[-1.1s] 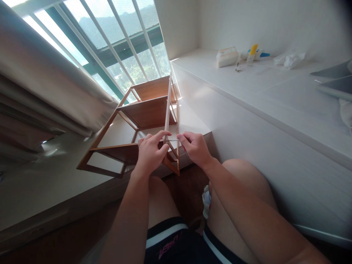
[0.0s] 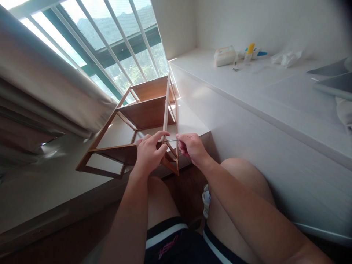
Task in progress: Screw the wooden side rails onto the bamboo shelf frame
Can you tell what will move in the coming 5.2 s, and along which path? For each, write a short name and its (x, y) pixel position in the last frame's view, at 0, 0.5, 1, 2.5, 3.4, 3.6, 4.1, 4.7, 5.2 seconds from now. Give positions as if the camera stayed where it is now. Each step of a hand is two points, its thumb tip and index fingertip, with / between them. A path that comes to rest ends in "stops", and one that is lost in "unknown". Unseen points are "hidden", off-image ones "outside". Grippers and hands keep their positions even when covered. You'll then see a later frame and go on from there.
right hand: (177, 135)/(182, 148) (176, 135)/(184, 148) (176, 137)/(186, 149) (176, 134)/(181, 148) (181, 131)/(189, 144) (175, 137)/(182, 150) (176, 135)/(183, 148) (176, 136)/(187, 147) (177, 135)/(182, 150)

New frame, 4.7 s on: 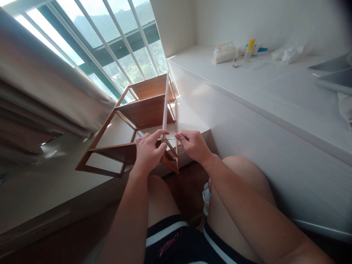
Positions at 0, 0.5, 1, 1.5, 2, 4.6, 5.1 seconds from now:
right hand: (176, 135)/(187, 145) (176, 133)/(182, 149) (178, 131)/(186, 147) (175, 137)/(183, 149) (175, 137)/(183, 146) (175, 133)/(181, 149) (175, 132)/(179, 148)

